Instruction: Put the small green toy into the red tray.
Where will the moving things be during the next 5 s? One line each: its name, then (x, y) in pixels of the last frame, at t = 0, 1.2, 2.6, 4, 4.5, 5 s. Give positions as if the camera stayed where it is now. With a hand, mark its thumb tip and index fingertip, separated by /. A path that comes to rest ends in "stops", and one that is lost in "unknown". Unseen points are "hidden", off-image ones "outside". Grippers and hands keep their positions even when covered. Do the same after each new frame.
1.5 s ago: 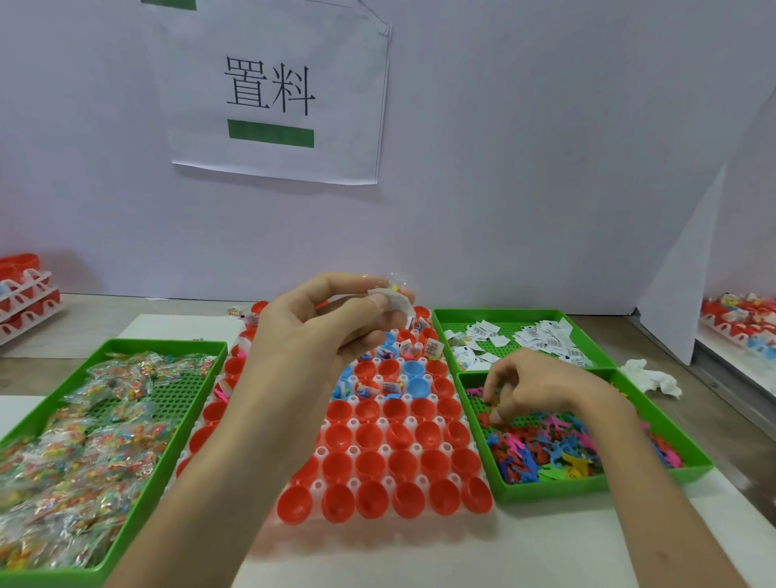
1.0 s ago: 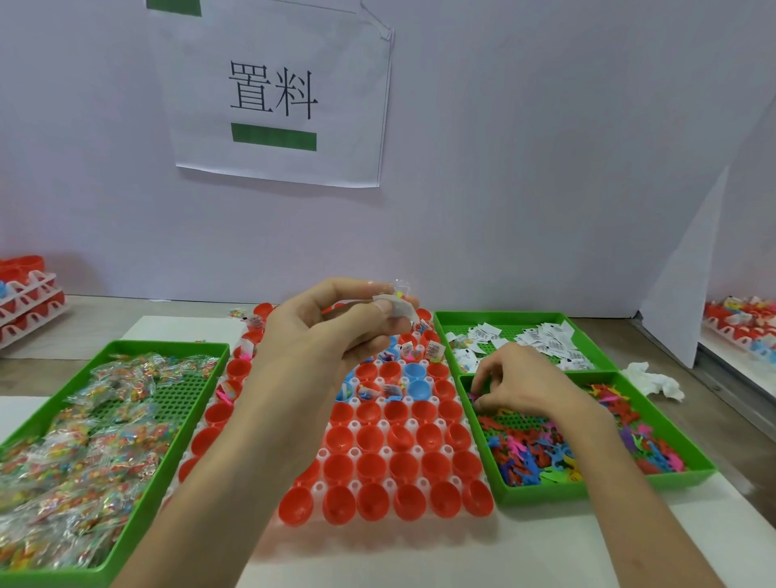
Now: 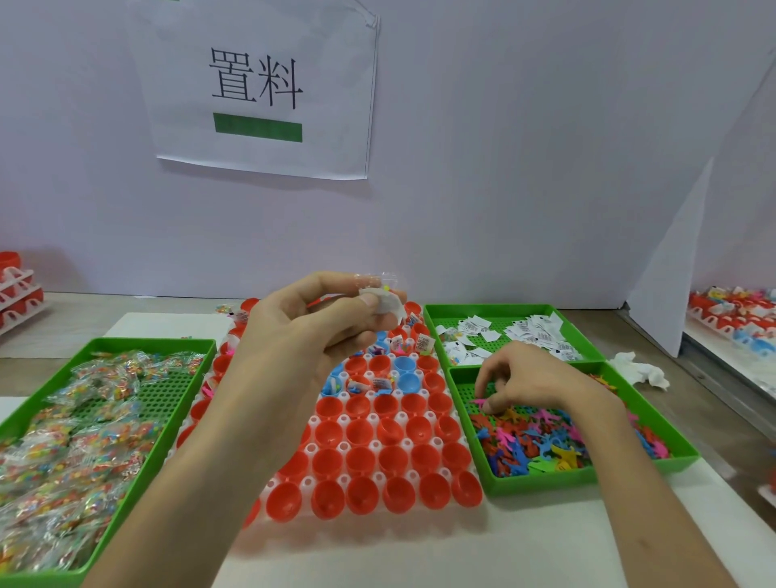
candy packet with white paper slip: (383, 301) (396, 298) (412, 367) (408, 379) stops
small pink toy: (480, 402) (398, 306) (410, 372) hidden (411, 384) (411, 384)
left hand: (378, 303)/(386, 287) (381, 300)/(399, 290) (304, 269)/(319, 258) (293, 262)/(308, 253) (186, 378)/(180, 372) (147, 402)/(176, 379)
right hand: (478, 411)/(476, 399) (401, 309)/(410, 276) (405, 367)/(415, 367) (400, 387)/(404, 372) (482, 322)/(475, 323) (482, 348)/(488, 364)

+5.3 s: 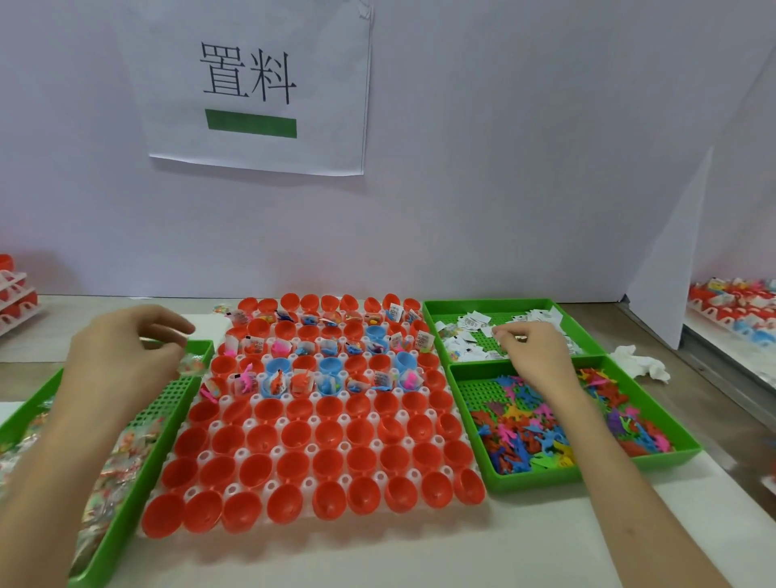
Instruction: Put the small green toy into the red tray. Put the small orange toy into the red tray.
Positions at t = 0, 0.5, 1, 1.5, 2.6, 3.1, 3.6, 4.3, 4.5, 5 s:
clear candy packet: (190, 364) (374, 360) (413, 443) hidden hidden hidden hidden (387, 442) (391, 444) (401, 447)
white printed paper slip: (500, 332) (440, 297) (426, 442) (422, 445) (439, 480) (452, 488) (420, 465) (397, 442) (404, 441) (411, 440)
small blue toy: hidden hidden hidden hidden hidden hidden (472, 411) (418, 448) (410, 446) (416, 444)
left hand: (161, 354)/(192, 333) (371, 352)/(371, 339) (434, 444)/(416, 442) (441, 478)/(412, 453) (432, 477)/(453, 476) (439, 487)/(465, 490) (416, 468)/(431, 470) (399, 457)/(399, 451) (411, 472)/(406, 459) (411, 465)/(408, 453)
right hand: (497, 330)/(490, 329) (439, 308)/(443, 277) (423, 456)/(430, 433) (414, 451)/(429, 426) (530, 425)/(535, 427) (557, 401)/(554, 413) (482, 413)/(471, 407) (420, 462)/(429, 458) (411, 462)/(424, 449) (418, 459)/(430, 443)

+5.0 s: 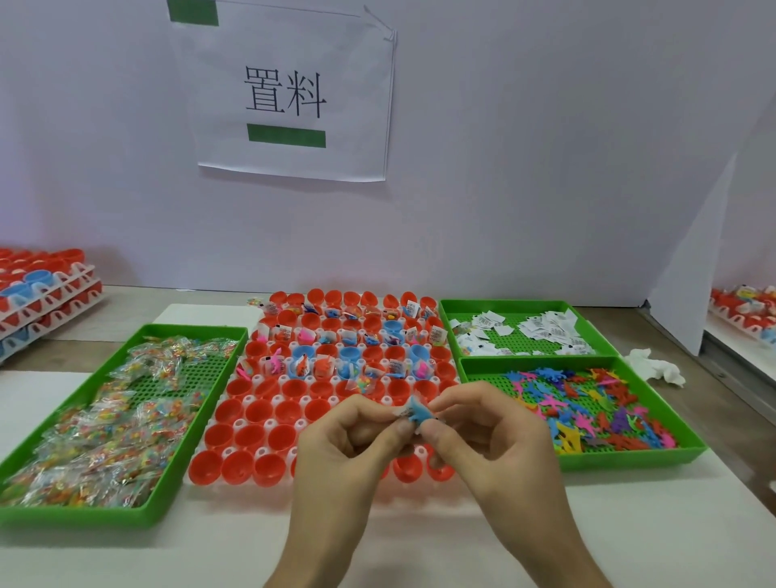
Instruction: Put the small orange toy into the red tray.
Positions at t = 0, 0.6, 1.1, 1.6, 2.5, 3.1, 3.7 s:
clear candy packet: (406, 416) (404, 410) (422, 434) (433, 426) hidden hidden hidden
white printed paper slip: (415, 410) (440, 404) (429, 433) (435, 431) (462, 394) (459, 394) (454, 400)
small blue toy: (420, 413) (445, 405) (431, 433) (432, 435) (465, 394) (463, 394) (457, 400)
left hand: (414, 431)/(412, 421) (400, 415)/(401, 397) (421, 422)/(437, 417) (432, 451)/(435, 417) (364, 363)/(361, 364) (361, 367)/(350, 369) (388, 371)/(352, 388)
right hand: (421, 427)/(431, 412) (447, 425)/(455, 415) (433, 436)/(436, 425) (437, 440)/(449, 422) (469, 402)/(476, 400) (468, 403)/(475, 399) (461, 406)/(467, 404)

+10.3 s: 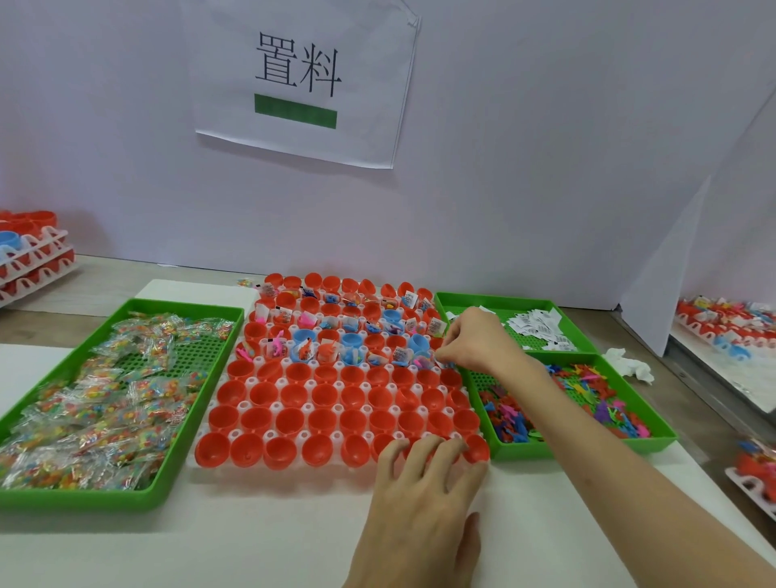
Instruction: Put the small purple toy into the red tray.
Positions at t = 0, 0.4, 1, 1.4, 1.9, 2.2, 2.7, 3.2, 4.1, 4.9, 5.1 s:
small blue toy: hidden hidden hidden hidden (447, 376) (444, 372) hidden hidden (450, 360) stops
left hand: (479, 577)/(487, 504) (477, 570)/(486, 501) (480, 576)/(487, 508) (476, 576)/(486, 505) (477, 559)/(490, 497) (472, 549)/(490, 490) (476, 556)/(488, 491) (476, 559)/(488, 492) (478, 552)/(489, 489) (191, 352)/(202, 322) (174, 397)/(188, 371)
right hand: (434, 357)/(447, 355) (445, 358)/(448, 353) (449, 360)/(447, 358) (448, 351)/(447, 357) (460, 346)/(456, 351) (440, 378)/(440, 372) (442, 377)/(449, 375) (451, 357)/(459, 363) (459, 337)/(460, 346) (527, 376)/(527, 383) (521, 375)/(519, 382)

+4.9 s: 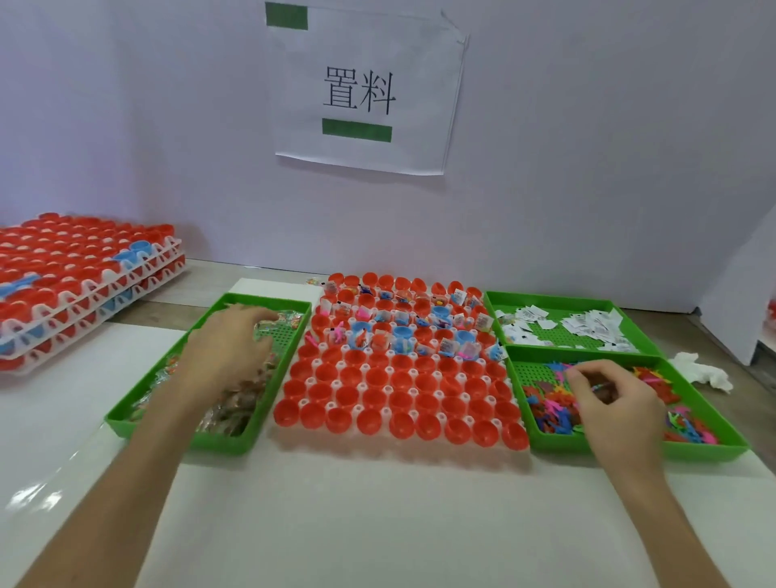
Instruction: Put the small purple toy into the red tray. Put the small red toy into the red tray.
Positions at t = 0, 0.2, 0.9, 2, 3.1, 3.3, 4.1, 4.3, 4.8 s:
clear candy packet: hidden (253, 361) (256, 323) hidden (479, 438) (468, 434) (463, 416) (460, 421) hidden
white paper slip: hidden hidden hidden hidden (510, 365) (501, 388) (466, 411) (463, 417) (461, 422)
left hand: (271, 335)/(279, 312) (258, 371)/(268, 352) (245, 301)/(238, 301) (516, 466)/(480, 485) (477, 417)/(503, 454) (461, 428)/(482, 423) (476, 427)/(465, 409) (457, 432)/(460, 414) (455, 426)/(459, 412)
right hand: (570, 371)/(569, 378) (565, 370)/(562, 376) (563, 374)/(561, 381) (548, 340)/(552, 345) (517, 365)/(517, 368) (492, 391)/(504, 394) (451, 419)/(480, 422) (448, 431)/(481, 425) (552, 404)/(563, 390)

